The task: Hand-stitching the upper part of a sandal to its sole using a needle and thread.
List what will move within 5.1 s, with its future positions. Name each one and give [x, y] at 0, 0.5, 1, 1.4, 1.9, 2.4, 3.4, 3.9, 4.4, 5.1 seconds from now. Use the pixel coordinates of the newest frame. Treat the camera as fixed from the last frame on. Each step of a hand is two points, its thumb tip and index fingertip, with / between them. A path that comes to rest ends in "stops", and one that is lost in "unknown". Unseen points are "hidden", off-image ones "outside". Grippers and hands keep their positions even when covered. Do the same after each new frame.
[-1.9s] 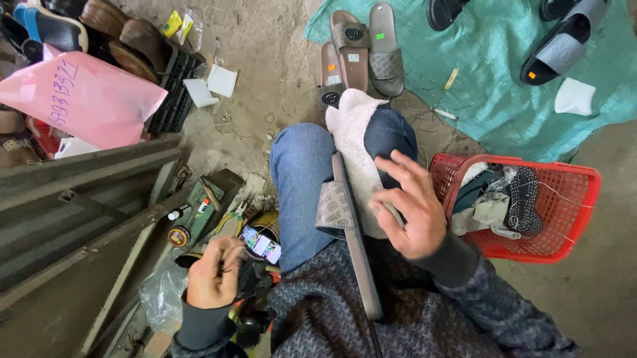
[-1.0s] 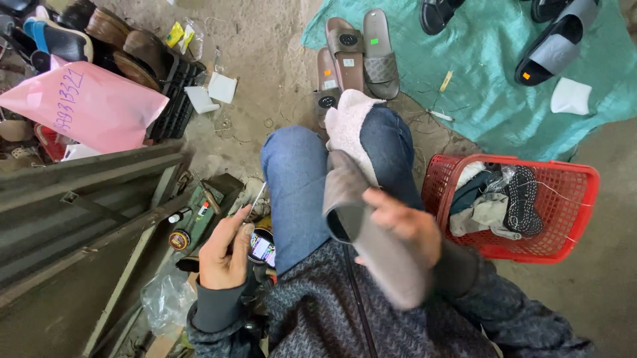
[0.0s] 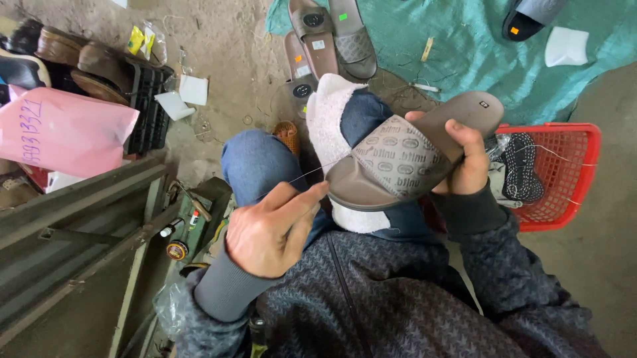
grey-brown slide sandal with printed strap: [413, 154] [407, 150] [409, 149] [415, 217] [391, 219] [383, 218] [323, 240] [327, 244] [328, 230] [331, 221]
metal stitching awl: [320, 189] [332, 164] [332, 165] [342, 168] [352, 171] [362, 173] [314, 190] [318, 193] [318, 184] [282, 201]
thin stitching thread: [307, 174] [309, 168] [310, 169] [348, 181] [399, 198] [399, 198] hidden hidden hidden hidden
left hand: [305, 210]/[322, 185] [309, 194]/[326, 164] [313, 194]/[328, 168] [304, 208]/[325, 184] [313, 196]/[325, 182] [331, 189]/[339, 177] [283, 209]/[293, 201] [290, 212]/[299, 204] [298, 207]/[296, 193] [304, 210]/[267, 217]
right hand: [451, 125]/[415, 117] [448, 114]/[409, 113] [442, 122]/[407, 112] [438, 211]/[412, 226] [399, 217]/[384, 189] [385, 214]/[383, 190] [397, 171]/[405, 158] [357, 222]/[349, 231] [340, 198]/[323, 178] [327, 202]/[313, 186]

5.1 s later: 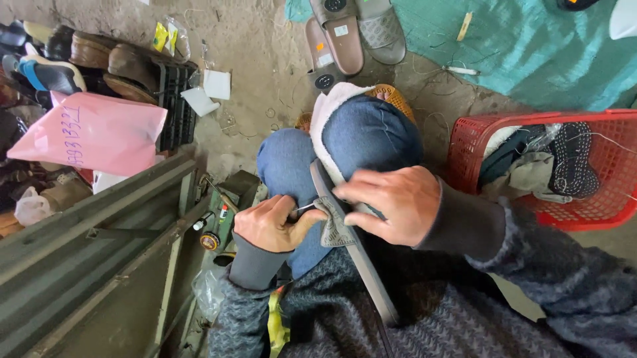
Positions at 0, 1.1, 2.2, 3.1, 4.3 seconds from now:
grey-brown slide sandal with printed strap: [350, 237] [347, 236] [347, 236] [368, 250] [418, 266]
metal stitching awl: [302, 209] [256, 216] [291, 221] hidden hidden
thin stitching thread: hidden [289, 200] [300, 197] [396, 206] hidden
white cloth: [321, 124] [321, 124] [321, 124] [364, 158] [376, 142]
left hand: [323, 218]/[287, 225] [267, 224]/[248, 232] [299, 213]/[293, 208] [314, 221]/[335, 201] [333, 207]/[347, 189]
right hand: [347, 215]/[332, 197] [360, 204]/[376, 200] [347, 211]/[336, 195] [428, 216]/[431, 226] [394, 297]/[425, 256]

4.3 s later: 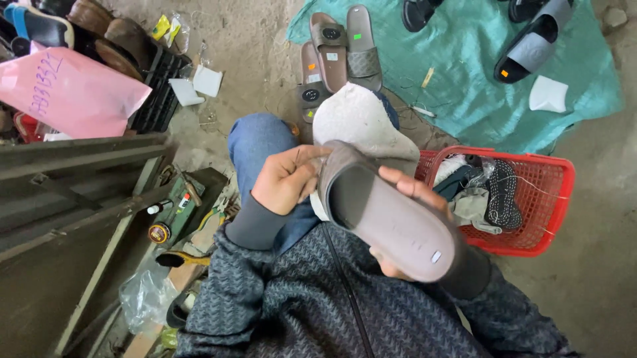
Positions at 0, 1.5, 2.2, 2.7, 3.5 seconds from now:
grey-brown slide sandal with printed strap: [383, 211] [304, 189] [304, 189] [395, 187] [412, 178]
metal stitching awl: hidden [210, 173] [196, 164] [248, 166] [325, 144]
thin stitching thread: hidden hidden hidden [277, 141] [319, 134]
left hand: [313, 166]/[328, 152] [202, 171]/[208, 167] [197, 174]/[197, 157] [235, 191]/[238, 175] [313, 157]/[321, 142]
right hand: [362, 230]/[392, 189] [326, 201]/[332, 152] [331, 223]/[351, 198] [350, 216]/[405, 146] [375, 207]/[416, 132]

